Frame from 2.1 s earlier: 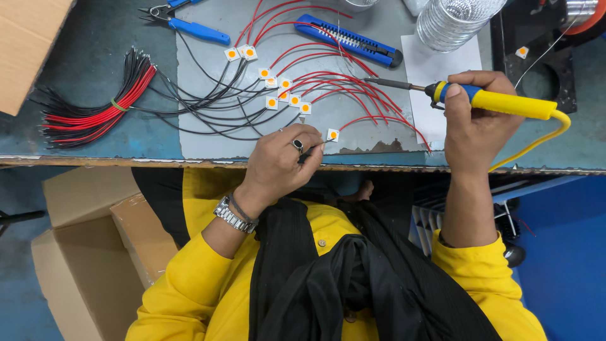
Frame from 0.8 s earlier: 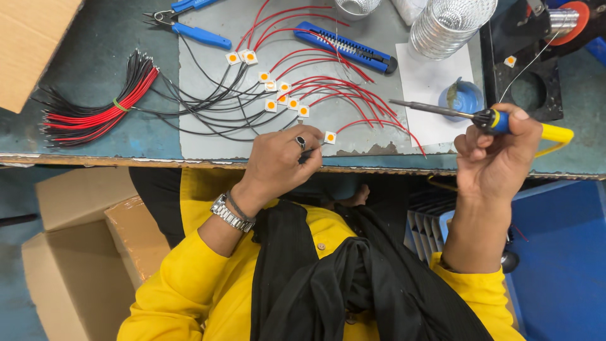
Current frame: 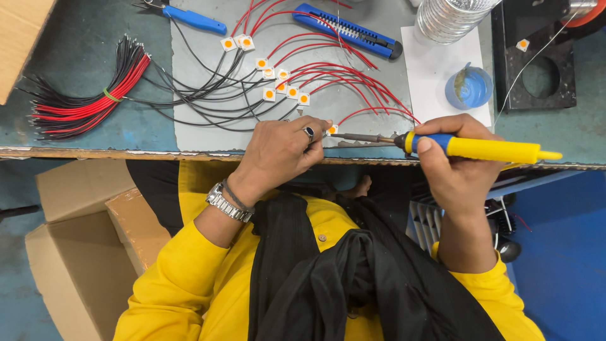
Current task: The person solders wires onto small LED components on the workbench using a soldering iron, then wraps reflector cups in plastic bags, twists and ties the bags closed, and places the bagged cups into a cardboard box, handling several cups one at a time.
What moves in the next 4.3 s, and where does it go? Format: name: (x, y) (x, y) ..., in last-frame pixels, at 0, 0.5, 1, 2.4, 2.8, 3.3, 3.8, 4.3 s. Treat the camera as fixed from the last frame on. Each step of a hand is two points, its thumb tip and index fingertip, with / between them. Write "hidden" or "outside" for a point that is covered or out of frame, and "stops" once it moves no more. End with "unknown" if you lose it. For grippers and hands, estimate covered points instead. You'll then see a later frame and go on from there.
yellow and blue soldering iron: (453, 146) (438, 151) (433, 146) (447, 139) (439, 137) (435, 141) (445, 137) (536, 141)
single LED chip with red and black wires: (332, 130) (333, 130) (332, 129) (334, 129) (334, 129) (336, 130) (336, 129) (304, 112)
left hand: (317, 140)/(320, 134) (318, 140)/(321, 132) (318, 141)/(325, 129) (319, 140)/(326, 128) (320, 140)/(328, 128) (321, 142)/(326, 130) (322, 141)/(327, 130) (295, 133)/(286, 138)
right hand: (424, 139)/(424, 135) (408, 140)/(412, 136) (403, 136)/(407, 133) (421, 130)/(423, 129) (411, 128)/(415, 127) (407, 132)/(411, 131) (417, 127)/(421, 125) (551, 138)/(541, 129)

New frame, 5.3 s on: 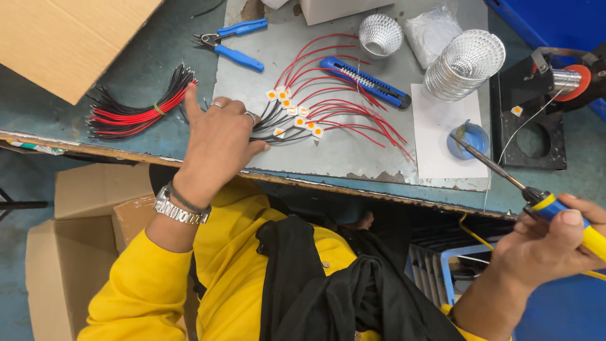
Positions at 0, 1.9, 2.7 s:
yellow and blue soldering iron: (559, 213) outside outside
bunch of wired LED chips: (294, 111) (424, 225) (460, 273)
left hand: (264, 148)/(253, 125) (381, 230)/(363, 203) (405, 203)/(439, 197)
right hand: (574, 213)/(570, 208) outside (496, 311)/(454, 286)

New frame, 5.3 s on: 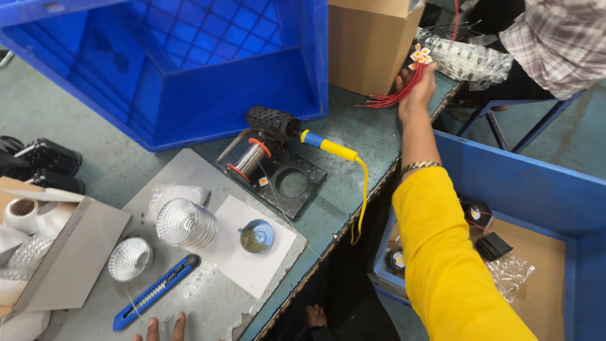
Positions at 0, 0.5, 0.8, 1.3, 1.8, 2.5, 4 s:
bunch of wired LED chips: (417, 64) (391, 89) (376, 116) stops
silver reflector cup: (131, 259) (131, 259) (131, 259) (131, 259) (131, 259) (131, 259) (141, 277)
left hand: (213, 333)/(185, 303) (227, 338)/(189, 313) (228, 332)/(187, 307) (217, 335)/(204, 323) (201, 340)/outside outside/(176, 340) (158, 278)/(151, 279)
right hand: (448, 42)/(424, 39) (423, 34)/(446, 19) unknown

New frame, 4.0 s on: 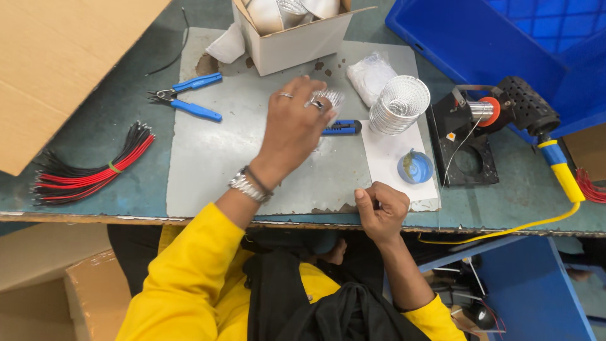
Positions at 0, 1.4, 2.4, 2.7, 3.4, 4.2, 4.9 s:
silver reflector cup: (325, 102) hidden (239, 88) stops
knotted white plastic bag of discs: (370, 77) (380, 78) (305, 93) (291, 99) (303, 142) (266, 288) (224, 330)
translucent plastic bag: hidden (389, 78) (345, 69) (344, 80) (386, 81) (345, 270) (344, 306)
left hand: (331, 116)/(324, 111) (293, 96)/(278, 93) (238, 57)/(283, 35) (295, 106)/(315, 76) (279, 84)/(339, 104) (291, 282)/(308, 274) (259, 338)/(275, 318)
right hand: (358, 187)/(365, 202) (377, 98)/(404, 61) (355, 92)/(358, 69) (351, 93)/(355, 59) (383, 94)/(395, 83) (372, 284)/(329, 257) (381, 331)/(330, 304)

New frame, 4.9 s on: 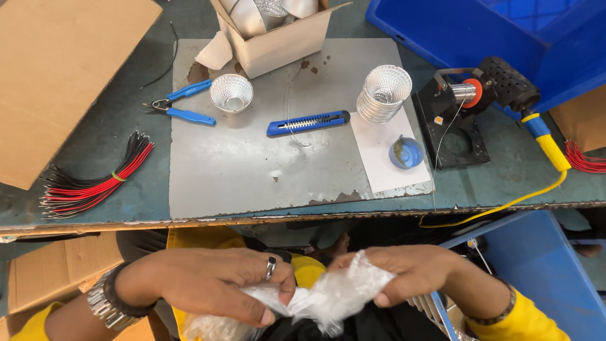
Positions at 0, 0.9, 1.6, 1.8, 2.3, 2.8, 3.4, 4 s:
knotted white plastic bag of discs: (232, 317) (192, 154) (175, 169) stops
translucent plastic bag: (346, 289) (414, 204) (366, 177) (349, 187) (334, 214) (324, 217) (334, 237) (348, 269)
clear round plastic lenses: hidden (414, 232) (346, 198) (326, 194) (332, 221) (322, 211) hidden hidden
left hand: (265, 322)/(280, 304) (194, 187)/(186, 168) (341, 224)/(348, 232) (321, 208)/(324, 200) (309, 211)/(295, 203) (275, 187)/(284, 189) (326, 207)/(304, 224) (364, 245)/(321, 251)
right hand: (381, 307)/(333, 289) (439, 221)/(392, 198) (385, 186)/(342, 159) (372, 200)/(357, 160) (390, 219)/(355, 163) (334, 215)/(340, 180) (358, 213)/(329, 200) (358, 218)/(319, 218)

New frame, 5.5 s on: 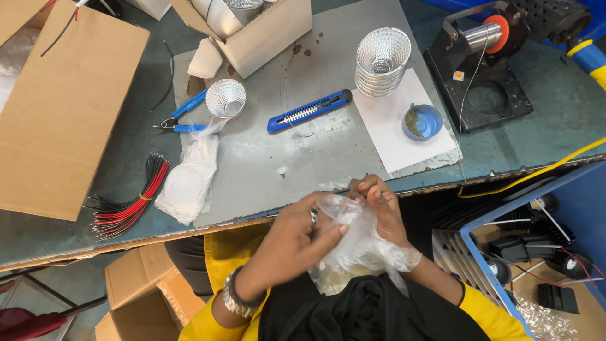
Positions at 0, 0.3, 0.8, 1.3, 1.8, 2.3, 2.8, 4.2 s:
translucent plastic bag: (358, 246) (346, 248) (367, 246) (368, 243) (356, 228) (316, 205) (303, 202) outside
clear round plastic lenses: hidden (344, 243) hidden hidden hidden hidden hidden (310, 174)
left hand: (342, 233)/(317, 236) (338, 215)/(316, 213) (356, 218)/(364, 214) (358, 221)/(369, 215) (343, 189)/(350, 180) (306, 157)/(310, 149) (289, 156)/(290, 148) outside
right hand: (378, 191)/(364, 192) (366, 193)/(359, 196) (378, 188)/(344, 199) (361, 205)/(350, 189) (367, 159)/(336, 162) (352, 140)/(299, 150) (338, 145)/(292, 149) (320, 170)/(306, 141)

